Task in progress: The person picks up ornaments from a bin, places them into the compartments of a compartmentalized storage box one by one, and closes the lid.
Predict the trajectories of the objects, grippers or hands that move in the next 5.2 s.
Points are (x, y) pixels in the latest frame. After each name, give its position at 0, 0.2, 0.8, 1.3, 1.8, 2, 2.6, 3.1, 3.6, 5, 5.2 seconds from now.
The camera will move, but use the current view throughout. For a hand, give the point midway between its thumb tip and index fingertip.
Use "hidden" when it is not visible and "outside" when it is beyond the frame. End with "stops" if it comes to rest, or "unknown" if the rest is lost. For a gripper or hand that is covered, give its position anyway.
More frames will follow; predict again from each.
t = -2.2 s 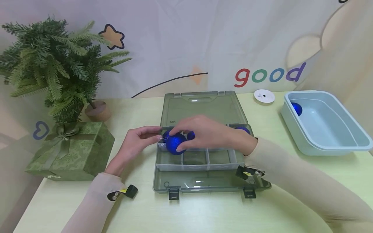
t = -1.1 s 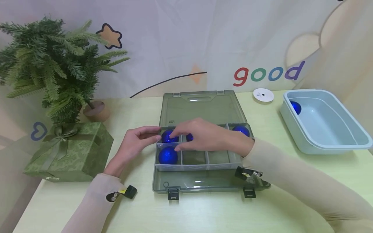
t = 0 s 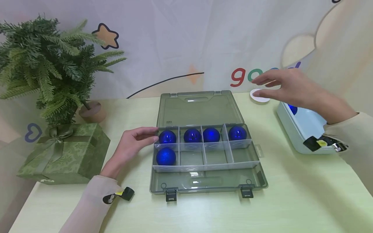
matte blue ball ornament: (293, 109) (293, 109) (293, 109) (293, 109) (293, 109) (291, 107) (291, 108) (297, 102) (297, 87) (195, 137) (193, 145)
right hand: (252, 92) (267, 85) (289, 88) (290, 98) (287, 104) (286, 105) (285, 106) (294, 100) (297, 85) (199, 137) (195, 143)

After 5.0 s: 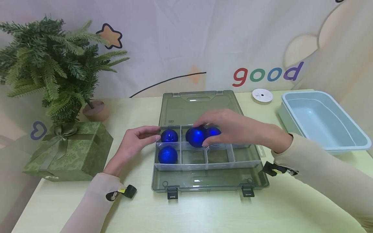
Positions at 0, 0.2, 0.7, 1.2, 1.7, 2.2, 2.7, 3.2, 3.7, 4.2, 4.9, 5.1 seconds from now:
matte blue ball ornament: (197, 137) (194, 144) (192, 153) (195, 157) stops
right hand: (200, 136) (196, 142) (192, 152) (206, 135) (233, 112) (244, 112) (243, 118) stops

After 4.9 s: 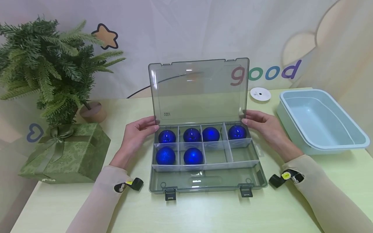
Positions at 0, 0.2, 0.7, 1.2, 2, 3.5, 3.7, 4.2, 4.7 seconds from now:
matte blue ball ornament: (166, 157) (166, 157) (166, 157) (166, 157) (166, 157) (166, 157) (166, 156) (165, 143) (167, 127)
matte blue ball ornament: (193, 157) (193, 157) (193, 157) (193, 157) (193, 157) (193, 157) (193, 157) (190, 143) (191, 127)
translucent gray compartment storage box: (205, 146) (205, 146) (205, 148) (205, 151) (206, 153) (207, 156) (206, 156) (203, 143) (202, 128)
left hand: (161, 122) (161, 123) (161, 124) (159, 126) (158, 125) (160, 132) (160, 132) (160, 122) (162, 110)
right hand: (242, 116) (241, 117) (242, 118) (244, 116) (247, 119) (246, 127) (245, 127) (240, 116) (237, 104)

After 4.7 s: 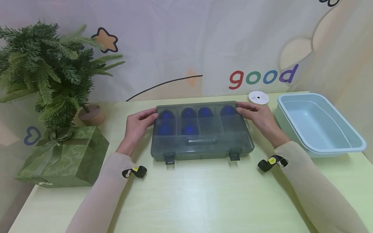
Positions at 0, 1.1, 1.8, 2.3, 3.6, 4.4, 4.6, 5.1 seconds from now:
matte blue ball ornament: (166, 130) (167, 118) stops
matte blue ball ornament: (189, 130) (189, 118) stops
translucent gray compartment storage box: (201, 131) (201, 118) stops
left hand: (161, 112) (162, 102) (160, 114) (160, 124) (160, 129) (164, 133) (167, 136) (171, 141)
right hand: (235, 107) (233, 97) (243, 107) (244, 119) (242, 123) stops

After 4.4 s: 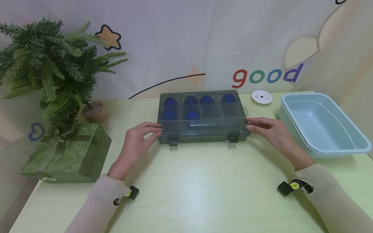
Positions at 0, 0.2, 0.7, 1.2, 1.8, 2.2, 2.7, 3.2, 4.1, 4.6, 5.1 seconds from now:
left hand: (166, 132) (170, 135) (173, 140) (173, 138) (173, 136) (173, 136) (173, 135) (166, 128) (163, 127) stops
right hand: (245, 123) (245, 123) (245, 122) (245, 123) (245, 122) (245, 122) (245, 122) (245, 122) (245, 123) (246, 126) (238, 135)

